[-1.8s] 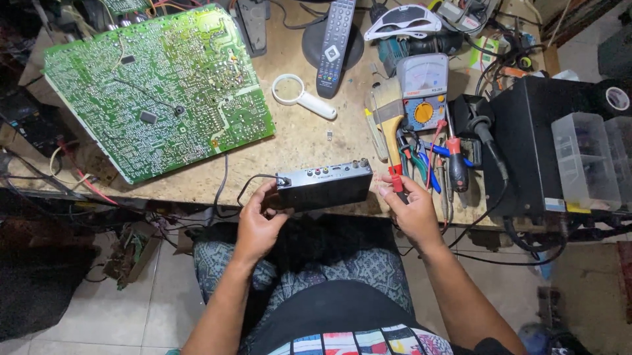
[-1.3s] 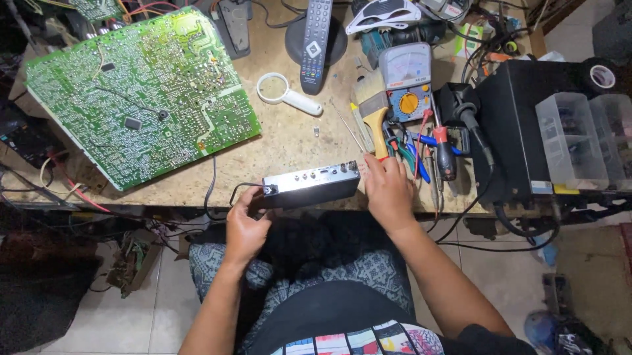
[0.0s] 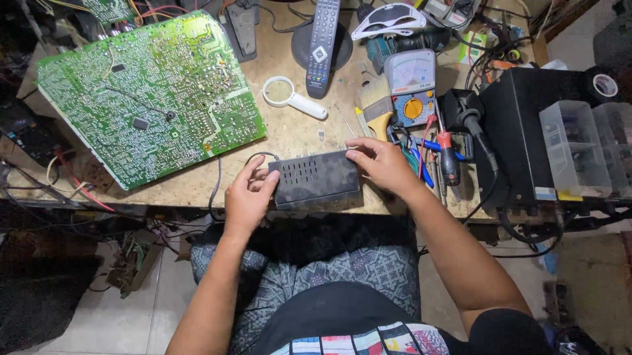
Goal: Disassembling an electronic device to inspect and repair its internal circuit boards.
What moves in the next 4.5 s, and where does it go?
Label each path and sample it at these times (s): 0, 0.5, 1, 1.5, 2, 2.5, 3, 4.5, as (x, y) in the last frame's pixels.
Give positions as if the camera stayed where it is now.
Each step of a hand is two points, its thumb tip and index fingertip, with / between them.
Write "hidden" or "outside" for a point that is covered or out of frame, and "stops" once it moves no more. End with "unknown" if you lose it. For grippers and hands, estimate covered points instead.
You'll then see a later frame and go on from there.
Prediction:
left hand: (275, 175)/(260, 159) (293, 213)/(271, 154) (291, 216)/(274, 164) (292, 221)/(272, 169) (294, 226)/(274, 167) (292, 229)/(278, 158) (288, 219)/(264, 162) (300, 211)/(300, 202)
right hand: (349, 153)/(347, 142) (346, 167)/(345, 152) (344, 152)/(344, 149) (339, 147)/(340, 146) (305, 161)/(308, 159) (303, 160)/(308, 159) (303, 155)/(309, 156) (303, 149)/(306, 152)

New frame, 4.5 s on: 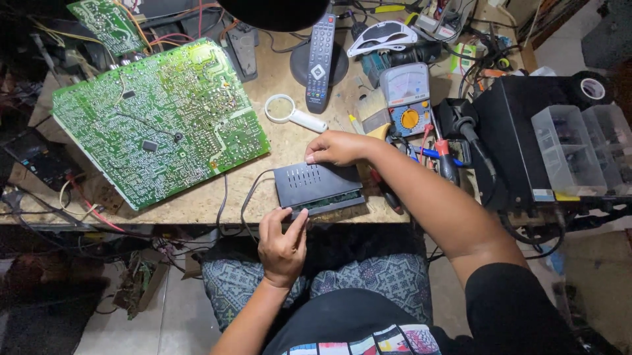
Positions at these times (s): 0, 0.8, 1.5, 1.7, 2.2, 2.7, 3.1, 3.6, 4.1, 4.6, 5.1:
vented metal set-top box cover: (317, 182) (316, 185) (315, 182) (314, 182) (318, 181) (314, 177) (323, 161) (358, 65) (347, 63) (338, 72) (338, 72)
large green TV circuit board: (161, 123) (161, 123) (161, 123) (161, 123) (161, 123) (161, 123) (161, 123) (161, 123) (161, 123) (166, 125) (160, 136)
left hand: (305, 220)/(305, 212) (307, 213)/(266, 170) (309, 215)/(252, 170) (309, 216)/(255, 172) (290, 198)/(269, 171) (279, 177)/(268, 170) (270, 166)/(258, 153) (203, 196)/(197, 187) (112, 187)/(100, 182) (65, 126)/(76, 131) (61, 160)/(60, 159)
right hand: (305, 160)/(309, 164) (304, 165)/(314, 168) (302, 163)/(310, 164) (300, 162)/(309, 162) (306, 161)/(311, 162) (339, 155)/(341, 156) (353, 140)/(350, 139) (356, 83)/(373, 77) (341, 93)/(354, 76) (253, 96)/(245, 84) (258, 112)/(253, 97)

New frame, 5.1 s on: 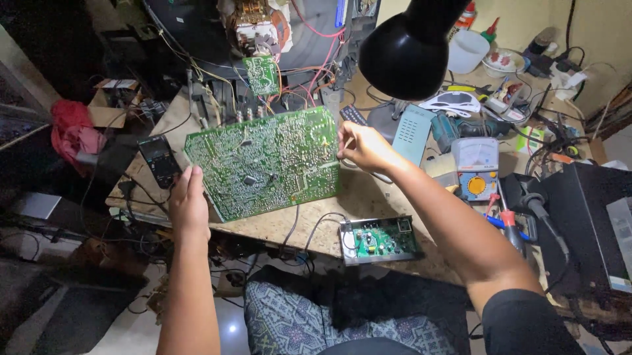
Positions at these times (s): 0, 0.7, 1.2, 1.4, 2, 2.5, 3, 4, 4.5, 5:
set-top box chassis with small green circuit board: (378, 241) (378, 241) (378, 241) (378, 241) (378, 241) (378, 241) (378, 241) (378, 235) (371, 224) (373, 224)
large green TV circuit board: (265, 163) (245, 156) (248, 143) (251, 145) (260, 143) (250, 129) (253, 140) (262, 135) stops
left hand: (199, 167)/(191, 166) (113, 182)/(138, 176) (170, 175)/(138, 170) (182, 186)/(156, 172) (193, 177)/(170, 164) (190, 154)/(163, 145) (193, 170)/(170, 151) (352, 256)/(344, 249) (319, 239)/(311, 236) (303, 253)/(298, 252)
right hand: (341, 157)/(340, 144) (339, 150)/(339, 151) (322, 127)/(325, 132) (322, 131)/(323, 129) (326, 131)/(327, 131) (318, 119)/(319, 119) (323, 126)/(318, 123) (410, 255)/(413, 244) (403, 241)/(408, 227) (405, 240)/(409, 229)

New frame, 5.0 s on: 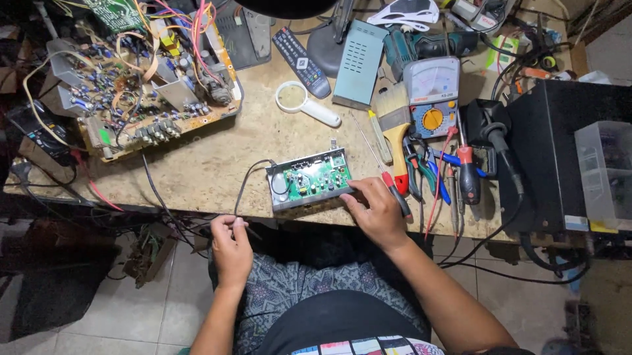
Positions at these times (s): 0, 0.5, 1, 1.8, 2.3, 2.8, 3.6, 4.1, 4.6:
set-top box chassis with small green circuit board: (310, 180) (306, 181) (307, 182) (298, 185) (299, 186) (297, 184) (284, 173) (278, 175) (281, 169)
long thin screwdriver with red and black handle: (382, 172) (382, 172) (382, 172) (382, 172) (383, 173) (389, 191) (373, 224) (349, 245) (348, 239)
left hand: (236, 220)/(231, 219) (211, 174)/(211, 169) (277, 211)/(266, 199) (290, 242)/(291, 234) (253, 192)/(265, 190) (275, 195)/(267, 202) (278, 179)/(278, 170) (272, 208)/(238, 159) (285, 200)/(247, 166)
right hand: (343, 196)/(347, 183) (337, 201)/(340, 192) (345, 201)/(348, 193) (320, 192)/(327, 158) (384, 201)/(391, 187) (396, 219)/(399, 204) (386, 252)/(385, 236) (362, 269)/(357, 254) (358, 259)/(355, 244)

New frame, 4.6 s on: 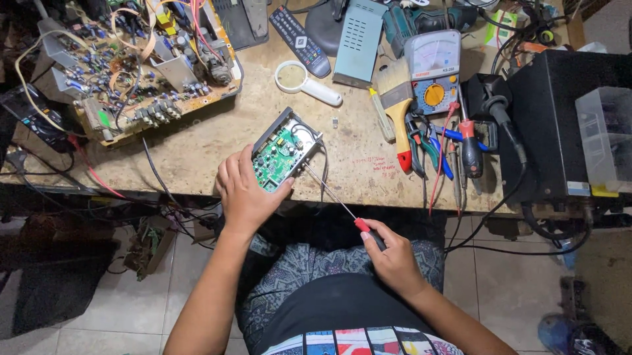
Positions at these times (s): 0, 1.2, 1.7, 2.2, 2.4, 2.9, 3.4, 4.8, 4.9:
long thin screwdriver with red and black handle: (354, 217) (356, 203) (355, 201) (356, 196) (357, 196) (357, 191) (355, 192) (342, 195) (342, 195)
left hand: (290, 180)/(251, 147) (296, 164)/(262, 133) (299, 156)/(268, 123) (298, 155)/(268, 122) (299, 156)/(267, 123) (299, 155)/(265, 123) (298, 154)/(267, 124) stops
right hand: (364, 235)/(361, 221) (362, 217)/(363, 203) (363, 210)/(360, 200) (360, 207)/(362, 195) (364, 208)/(365, 198) (368, 204)/(366, 198) (359, 205)/(357, 192) (350, 205)/(343, 198) (347, 203)/(345, 198)

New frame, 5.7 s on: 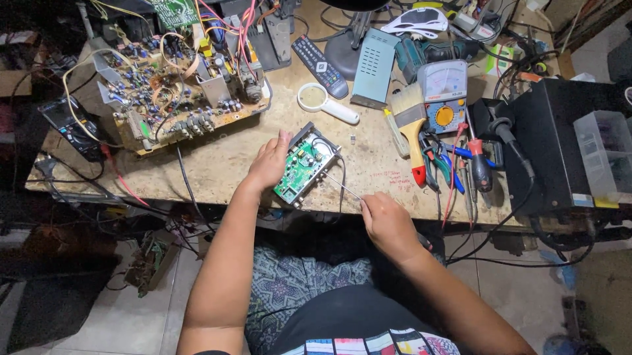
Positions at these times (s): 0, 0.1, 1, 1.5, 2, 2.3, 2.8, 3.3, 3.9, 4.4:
long thin screwdriver with red and black handle: (360, 199) (359, 201) (387, 164) (397, 175) stops
left hand: (284, 130)/(294, 135) (287, 130)/(293, 134) (305, 155)/(297, 142) (284, 205)/(261, 185) (298, 208)/(259, 181) (298, 210)/(260, 182) (296, 210)/(259, 182) (294, 209)/(254, 180) (293, 207)/(254, 177) (266, 199)/(251, 171)
right hand: (361, 206)/(361, 204) (360, 207)/(360, 206) (385, 167)/(386, 163) (328, 187)/(331, 184) (365, 149)/(369, 147) (342, 146)/(353, 142) (374, 110)/(380, 112) (341, 157)/(337, 143) (332, 170)/(335, 147) (335, 197)/(337, 178)

